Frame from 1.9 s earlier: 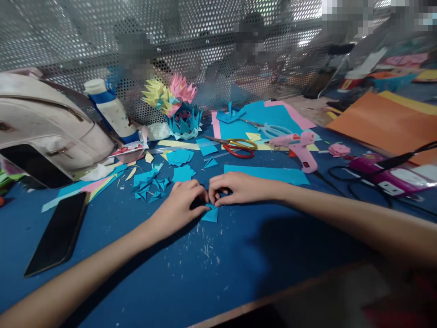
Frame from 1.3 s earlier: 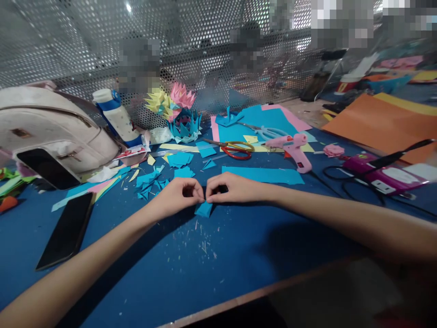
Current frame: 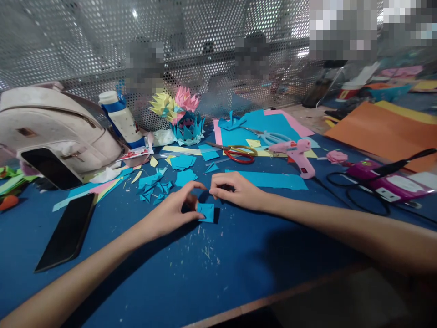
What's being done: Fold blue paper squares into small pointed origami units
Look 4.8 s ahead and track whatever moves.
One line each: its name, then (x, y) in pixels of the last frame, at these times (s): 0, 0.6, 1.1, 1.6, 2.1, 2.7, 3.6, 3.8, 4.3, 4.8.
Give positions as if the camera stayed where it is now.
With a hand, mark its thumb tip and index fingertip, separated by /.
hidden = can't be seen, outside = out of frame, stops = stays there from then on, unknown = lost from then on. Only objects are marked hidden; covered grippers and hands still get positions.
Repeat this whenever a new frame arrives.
small folded blue paper: (206, 213) (201, 224) (201, 225) (202, 220) (203, 223) stops
left hand: (205, 214)/(206, 194) (200, 214)/(207, 202) (196, 212)/(202, 215) (196, 252)/(201, 230) (195, 256)/(201, 233) (195, 262)/(203, 232) (196, 261)/(210, 232) stops
right hand: (208, 192)/(218, 200) (208, 225)/(206, 227) (208, 231)/(206, 229) (210, 228)/(211, 227) (205, 229)/(211, 224) (213, 223)/(208, 221) (210, 220)/(210, 222) stops

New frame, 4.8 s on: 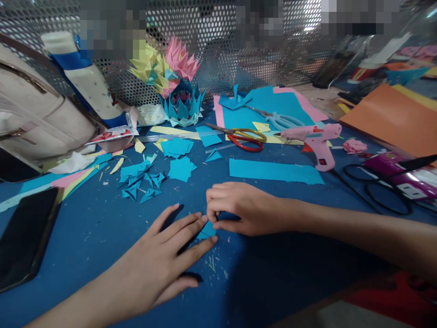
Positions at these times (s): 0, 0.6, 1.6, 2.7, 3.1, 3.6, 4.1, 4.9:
left hand: (199, 280)/(217, 241) (202, 285)/(216, 236) (204, 286)/(216, 237) (203, 288)/(210, 240) (203, 289)/(215, 238) (201, 286)/(215, 239) (202, 280)/(213, 242) (198, 269)/(204, 241)
right hand: (215, 224)/(215, 225) (212, 226)/(214, 223) (228, 231)/(223, 228) (210, 231)/(209, 223) (217, 235)/(212, 231) (221, 232)/(213, 227) (215, 222)/(211, 223) (213, 219)/(203, 218)

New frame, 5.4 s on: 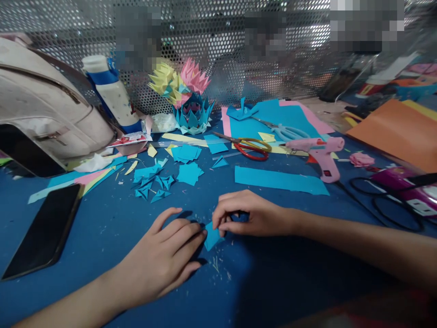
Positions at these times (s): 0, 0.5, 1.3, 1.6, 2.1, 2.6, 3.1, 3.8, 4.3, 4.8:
small folded blue paper: (212, 236) (210, 236) (214, 239) (212, 240) (210, 244) (207, 245) (206, 242) stops
left hand: (201, 260)/(209, 236) (199, 272)/(205, 247) (203, 272)/(208, 246) (201, 260)/(207, 241) (206, 233)/(202, 233) (203, 227)/(206, 230) (200, 225)/(201, 226) (189, 225)/(202, 230) (198, 223)/(201, 225) (198, 221)/(205, 226)
right hand: (219, 228)/(215, 230) (220, 244)/(220, 241) (216, 229)/(214, 229) (217, 231)/(214, 231) (218, 243)/(215, 246) (220, 254)/(210, 248) (218, 251)/(206, 254) (218, 251)/(207, 254) (221, 254)/(205, 254) (231, 256)/(209, 251)

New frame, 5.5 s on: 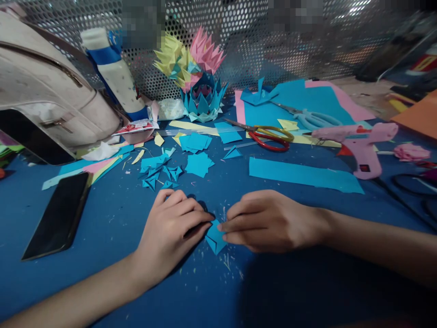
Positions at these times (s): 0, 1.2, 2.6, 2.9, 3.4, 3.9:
left hand: (212, 217)/(215, 220) (207, 223)/(212, 225) (205, 247)/(214, 233) (206, 261)/(214, 237) (200, 241)/(209, 232) (208, 222)/(208, 224)
right hand: (245, 249)/(225, 238) (241, 236)/(227, 230) (237, 241)/(223, 234) (237, 244)/(227, 236) (228, 237)/(213, 229) (234, 238)/(229, 236)

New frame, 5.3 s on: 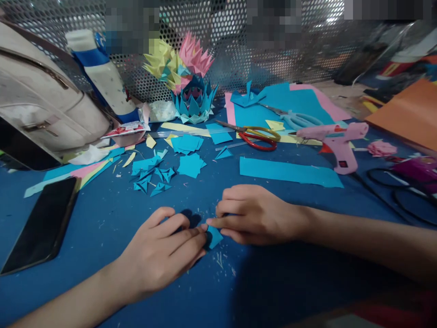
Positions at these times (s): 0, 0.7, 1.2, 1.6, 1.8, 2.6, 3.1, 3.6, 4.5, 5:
small folded blue paper: (214, 237) (211, 237) (211, 238) (211, 240) (208, 230) (212, 230) (212, 229) (211, 231) (207, 230) (211, 230)
left hand: (205, 242)/(210, 237) (209, 237)/(206, 241) (206, 233)/(203, 228) (207, 225)/(199, 232) (202, 218)/(196, 226) (200, 233)/(210, 232) (203, 234)/(211, 233) (211, 246)/(214, 240) (219, 273)/(217, 245) (210, 239)/(209, 227)
right hand: (222, 232)/(211, 225) (214, 237)/(210, 223) (213, 233)/(216, 221) (211, 230)/(213, 227) (213, 227)/(211, 224) (222, 228)/(220, 225) (220, 229)/(222, 225) (221, 229)/(222, 226) (220, 242)/(205, 224) (222, 234)/(218, 218)

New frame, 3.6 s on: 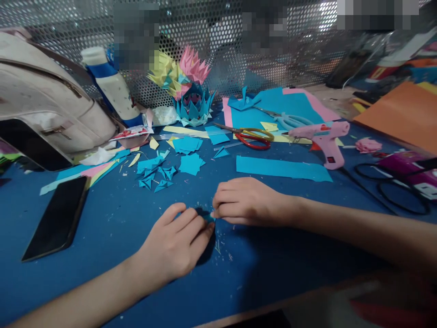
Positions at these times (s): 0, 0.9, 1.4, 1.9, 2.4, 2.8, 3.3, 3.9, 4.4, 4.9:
left hand: (209, 230)/(212, 228) (216, 254)/(215, 233) (208, 227)/(207, 216) (206, 219)/(206, 207) (204, 214)/(202, 218) (199, 228)/(206, 230) (200, 233)/(211, 227) (198, 232)/(208, 226) (197, 232)/(207, 226) (197, 227)/(205, 226)
right hand: (218, 218)/(220, 217) (217, 229)/(204, 215) (219, 221)/(215, 209) (215, 207)/(217, 210) (215, 214)/(214, 216) (215, 220)/(221, 220) (215, 219)/(218, 221) (215, 216)/(218, 218) (215, 215)/(214, 217) (222, 225)/(219, 224)

